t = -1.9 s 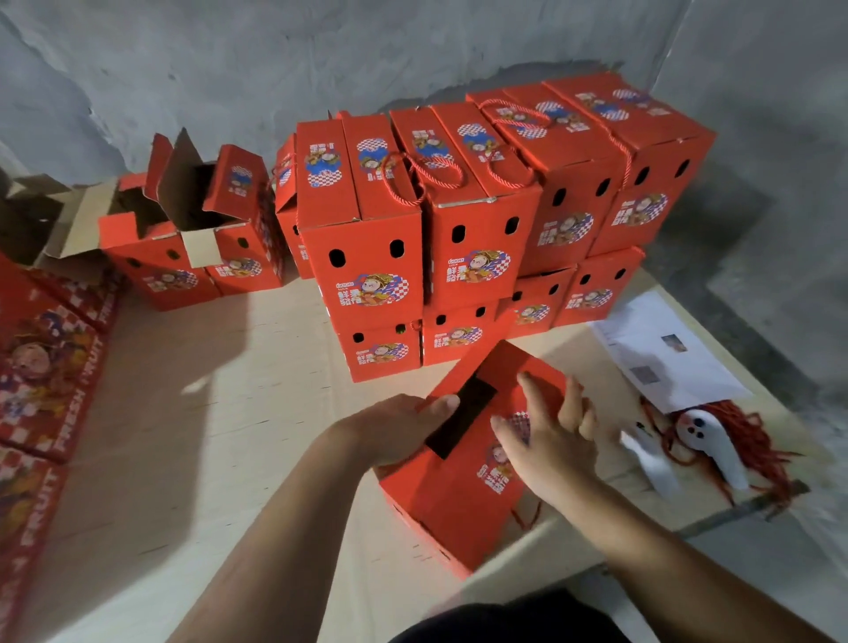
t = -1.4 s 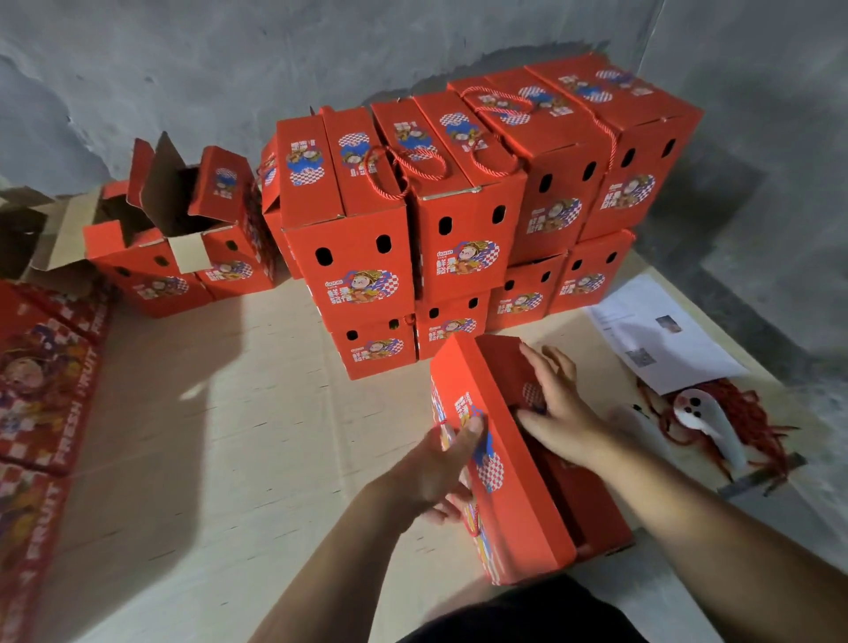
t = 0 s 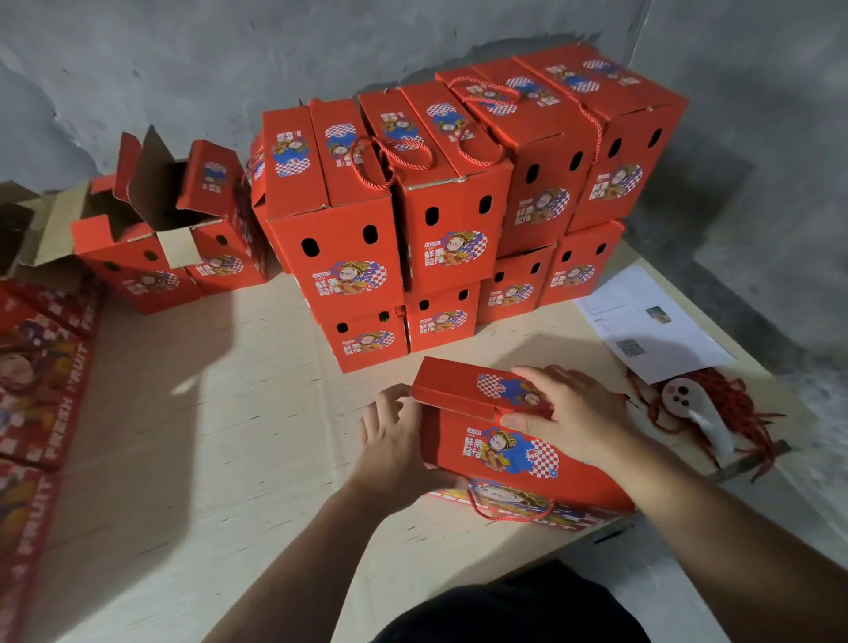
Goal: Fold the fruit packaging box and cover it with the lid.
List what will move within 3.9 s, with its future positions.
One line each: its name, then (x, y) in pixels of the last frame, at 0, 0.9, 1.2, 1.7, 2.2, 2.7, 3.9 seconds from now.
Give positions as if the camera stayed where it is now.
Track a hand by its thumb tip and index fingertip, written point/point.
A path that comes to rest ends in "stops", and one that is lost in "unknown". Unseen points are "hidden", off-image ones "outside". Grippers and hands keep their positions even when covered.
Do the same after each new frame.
left hand: (476, 483)/(425, 386) (485, 411)/(486, 355) (487, 405)/(481, 359) (503, 416)/(496, 347) (502, 422)/(479, 367) (499, 412)/(468, 367) (488, 401)/(471, 367)
right hand: (507, 418)/(514, 365) (502, 413)/(515, 361) (535, 421)/(541, 359) (529, 424)/(560, 359) (508, 505)/(520, 431) (501, 499)/(529, 436) (530, 403)/(546, 374)

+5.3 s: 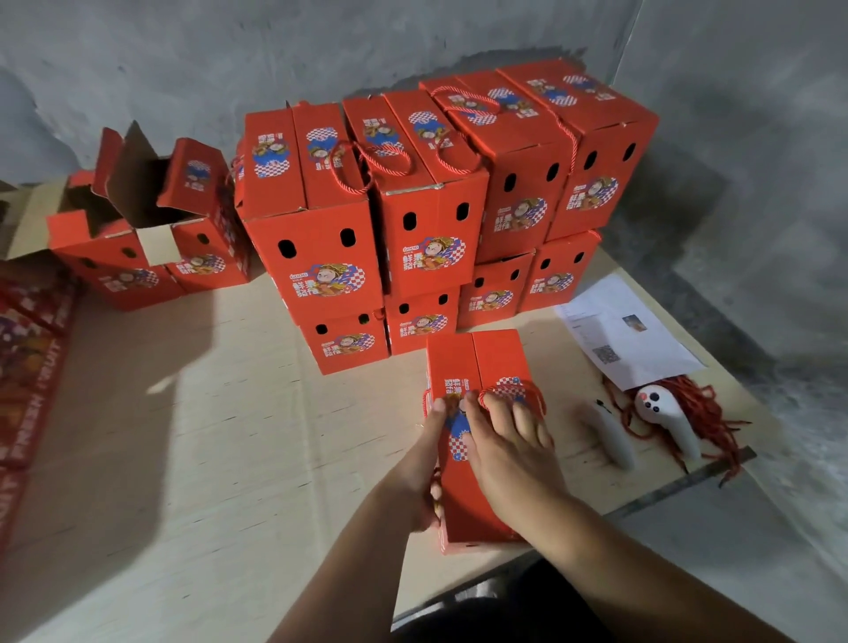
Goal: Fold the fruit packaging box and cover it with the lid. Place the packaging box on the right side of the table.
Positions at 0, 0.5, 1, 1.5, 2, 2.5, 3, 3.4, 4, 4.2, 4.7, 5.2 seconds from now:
red fruit box with rope handles: (480, 437) (503, 452) (514, 433) (408, 440) (315, 439) (236, 358) (250, 294) (250, 316) stops
red fruit box with rope handles: (9, 510) (9, 510) (9, 510) (9, 510) (9, 510) (9, 510) (9, 510) (9, 510) (9, 510) (9, 510) outside outside
left hand: (451, 395)/(476, 431) (507, 373)/(510, 370) (441, 413)/(446, 404) (377, 466)/(334, 447) (312, 490)/(290, 474) (215, 380)/(208, 364) (229, 306)/(224, 300) (210, 377)/(223, 367) outside outside outside outside
right hand: (465, 445)/(473, 399) (472, 420)/(448, 406) (495, 290)/(475, 318) (342, 359)/(342, 392) (320, 469)/(348, 383) (231, 366)/(262, 319) (267, 338)/(241, 302) (215, 398)/(219, 352) outside outside outside (91, 540)/(7, 503)

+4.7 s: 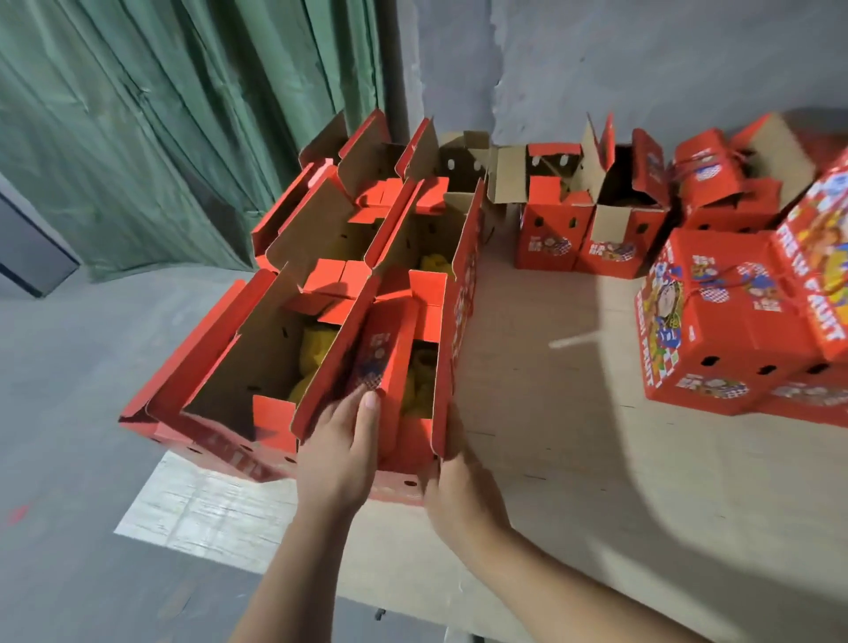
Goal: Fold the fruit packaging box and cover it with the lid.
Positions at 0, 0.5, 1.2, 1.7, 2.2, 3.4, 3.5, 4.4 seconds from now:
red fruit box with rope handles: (391, 384) (520, 435) outside outside outside outside outside outside
left hand: (361, 395)/(370, 388) (561, 460)/(509, 405) outside outside outside outside outside outside
right hand: (427, 460)/(445, 396) (644, 481)/(610, 418) outside outside outside outside outside outside

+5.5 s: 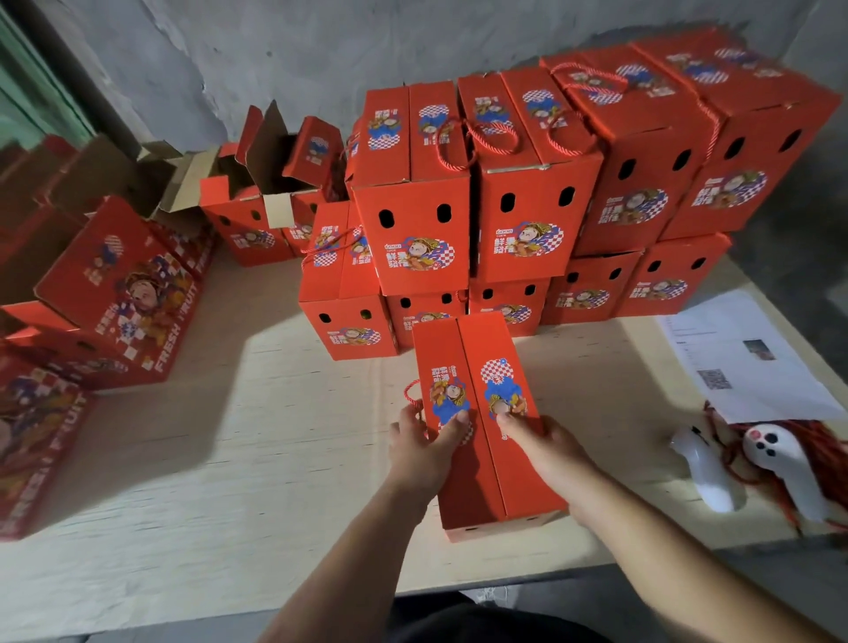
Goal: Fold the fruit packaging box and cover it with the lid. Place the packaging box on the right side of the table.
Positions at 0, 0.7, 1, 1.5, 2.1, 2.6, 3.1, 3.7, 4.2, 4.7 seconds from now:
red fruit box with rope handles: (482, 424) (492, 430) (467, 410) (410, 427) (360, 418) (340, 406) (335, 233) (362, 208) (335, 209) (335, 209)
left hand: (466, 410)/(443, 405) (420, 337)/(430, 353) (381, 412)/(390, 413) (305, 436)/(336, 434) (242, 402)/(275, 402) (205, 388)/(219, 344) (95, 147)/(137, 97) (250, 184)/(268, 193) (190, 310)/(201, 284) outside
right hand: (500, 411)/(504, 423) (423, 357)/(409, 371) (421, 258)/(390, 278) (289, 303)/(300, 345) (252, 344)/(264, 330) (234, 400)/(274, 397) (175, 115)/(189, 107) (329, 221)/(312, 174) (216, 320)/(210, 262) outside

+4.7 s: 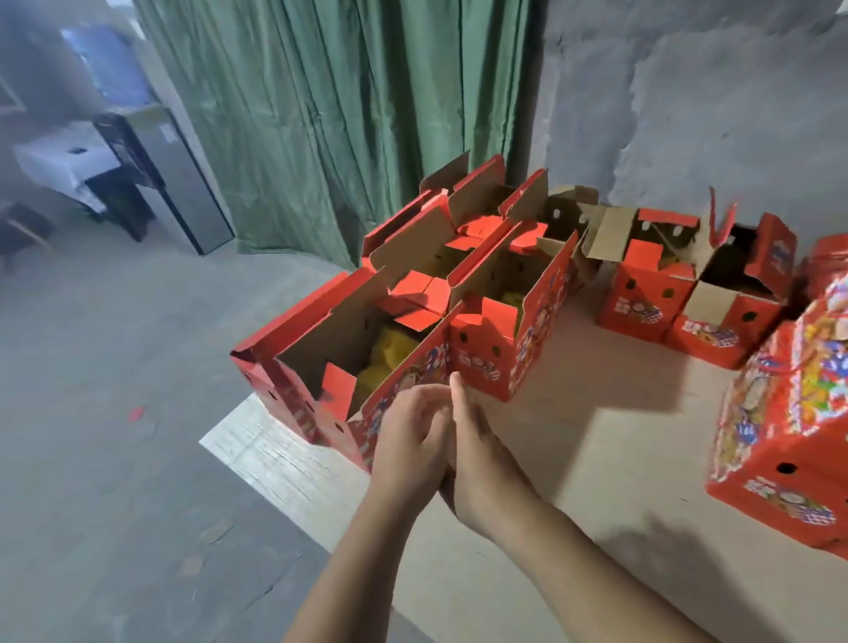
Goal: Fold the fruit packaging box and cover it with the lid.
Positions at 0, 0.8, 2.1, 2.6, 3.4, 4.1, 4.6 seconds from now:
red fruit box with rope handles: (364, 365) (387, 374) (791, 600) (806, 637) (810, 637) outside outside
left hand: (446, 402)/(462, 391) (416, 408)/(419, 406) (813, 532)/(738, 470) (839, 589)/(761, 528) (791, 586)/(753, 516) outside/(812, 602) (827, 608)/(773, 526)
right hand: (432, 451)/(454, 368) (425, 427)/(419, 419) outside outside outside outside outside

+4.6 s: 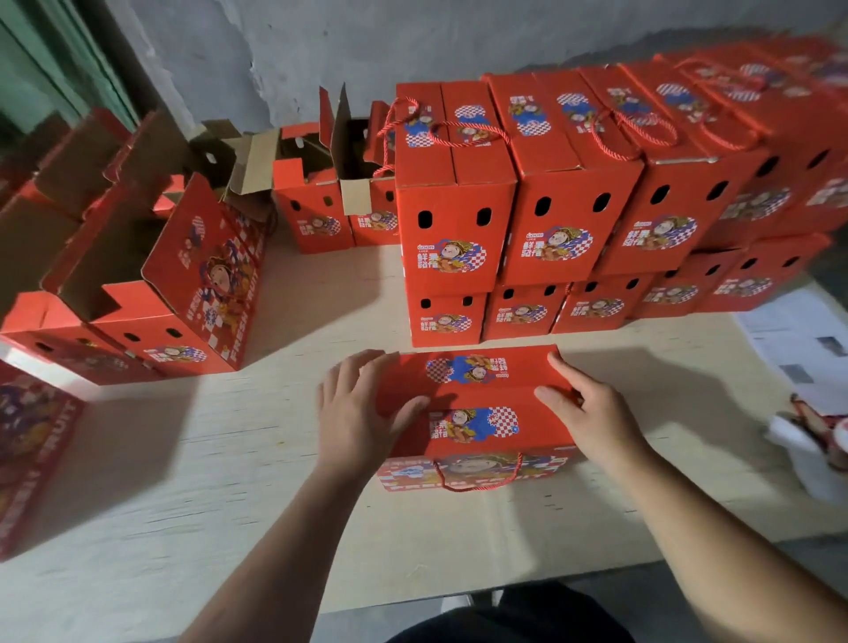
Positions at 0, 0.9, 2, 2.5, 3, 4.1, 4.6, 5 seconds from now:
red fruit box with rope handles: (474, 416) (471, 416) (474, 414) (474, 415) (474, 422) (470, 472) (461, 473) (461, 472)
left hand: (423, 393)/(391, 357) (440, 386)/(414, 348) (413, 373)/(409, 359) (428, 387)/(412, 357) (502, 452)/(422, 428) (396, 401)/(380, 379) (385, 393)/(368, 384) (413, 426)/(385, 376)
right hand: (539, 388)/(551, 351) (544, 384)/(554, 357) (500, 424)/(519, 374) (491, 436)/(511, 378) (459, 374)/(493, 322) (480, 460)/(449, 400) (514, 476)/(477, 396) (494, 434)/(482, 397)

